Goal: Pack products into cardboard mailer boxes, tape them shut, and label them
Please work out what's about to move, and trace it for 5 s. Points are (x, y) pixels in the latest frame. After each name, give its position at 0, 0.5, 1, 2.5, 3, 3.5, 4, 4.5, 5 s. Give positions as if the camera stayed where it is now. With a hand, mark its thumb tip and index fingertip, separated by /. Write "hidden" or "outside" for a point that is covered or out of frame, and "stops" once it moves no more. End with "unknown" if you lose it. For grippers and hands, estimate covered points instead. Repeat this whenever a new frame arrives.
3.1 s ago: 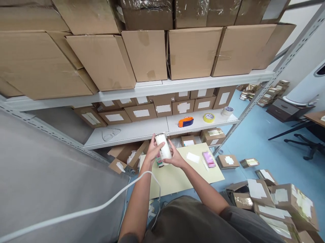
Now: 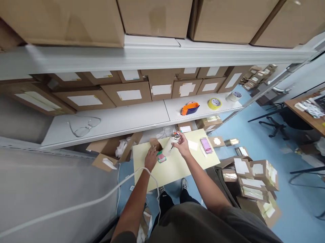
white tumbler: (171, 144) (167, 151) (164, 159) hidden hidden hidden hidden hidden hidden
green and pink product box: (159, 154) (163, 156) (163, 159) (165, 158) (159, 159) (142, 155) stops
left hand: (160, 155)/(160, 153) (163, 162)/(163, 161) (162, 165)/(161, 160) (165, 161)/(165, 158) (158, 159)/(153, 154) (140, 156)/(138, 150) (137, 150)/(136, 151) (170, 135)/(171, 135) (179, 135)/(178, 136)
right hand: (171, 144)/(176, 132) (167, 150)/(172, 140) (164, 163)/(162, 155) (169, 158)/(170, 159) (161, 158)/(160, 156) (143, 155)/(144, 150) (146, 155)/(148, 148) (188, 135)/(189, 129) (190, 112)/(188, 105)

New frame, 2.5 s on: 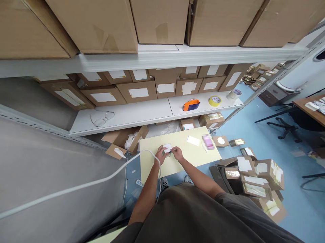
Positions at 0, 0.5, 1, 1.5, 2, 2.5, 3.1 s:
green and pink product box: (168, 150) (162, 151) (148, 146) stops
orange and blue tape dispenser: (191, 105) (191, 105) (191, 105) (191, 105) (191, 105) (188, 104) (192, 119)
left hand: (167, 152)/(167, 150) (161, 150)/(157, 146) (146, 147)/(144, 141) (143, 140)/(142, 141) (172, 127)/(173, 127) (180, 128)/(179, 129) (176, 133)/(173, 134)
right hand: (171, 149)/(172, 150) (164, 149)/(163, 148) (148, 146)/(149, 142) (151, 146)/(152, 140) (189, 128)/(190, 123) (191, 107)/(189, 101) (194, 124)/(192, 122)

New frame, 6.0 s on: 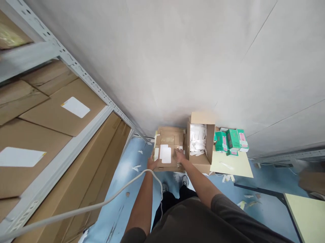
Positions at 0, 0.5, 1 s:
cardboard mailer box with white labels: (168, 154) (164, 154) (153, 151)
right hand: (175, 158)/(173, 150) (168, 157)/(173, 150) (159, 150)/(164, 143)

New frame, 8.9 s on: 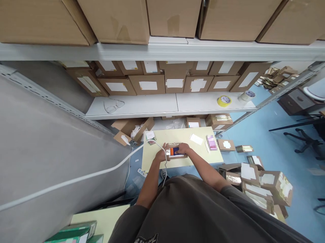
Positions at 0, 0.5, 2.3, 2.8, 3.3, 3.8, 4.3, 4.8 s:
orange and blue tape dispenser: (175, 151) (186, 149) (200, 151) stops
cardboard mailer box with white labels: (176, 151) (177, 151) (177, 149) (175, 149) (175, 144) (175, 146) (174, 147) (174, 154)
left hand: (170, 161)/(169, 146) (171, 158)/(170, 146) (175, 149)/(168, 145) unknown
right hand: (175, 154)/(177, 150) (186, 152)/(190, 149) unknown

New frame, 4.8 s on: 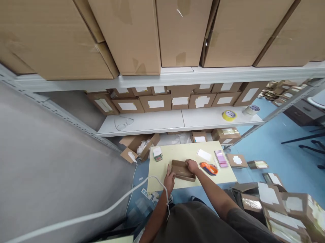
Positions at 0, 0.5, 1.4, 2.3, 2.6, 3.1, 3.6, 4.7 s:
cardboard mailer box with white labels: (182, 171) (177, 186) outside outside outside outside (187, 177) (183, 164)
handful of white packing paper: hidden hidden hidden outside outside outside (183, 181) (181, 164)
left hand: (174, 177)/(177, 177) (177, 205)/(176, 201) outside outside outside outside (184, 191)/(184, 189) (152, 159)/(151, 153)
right hand: (187, 164)/(185, 165) (177, 174)/(172, 173) outside unknown

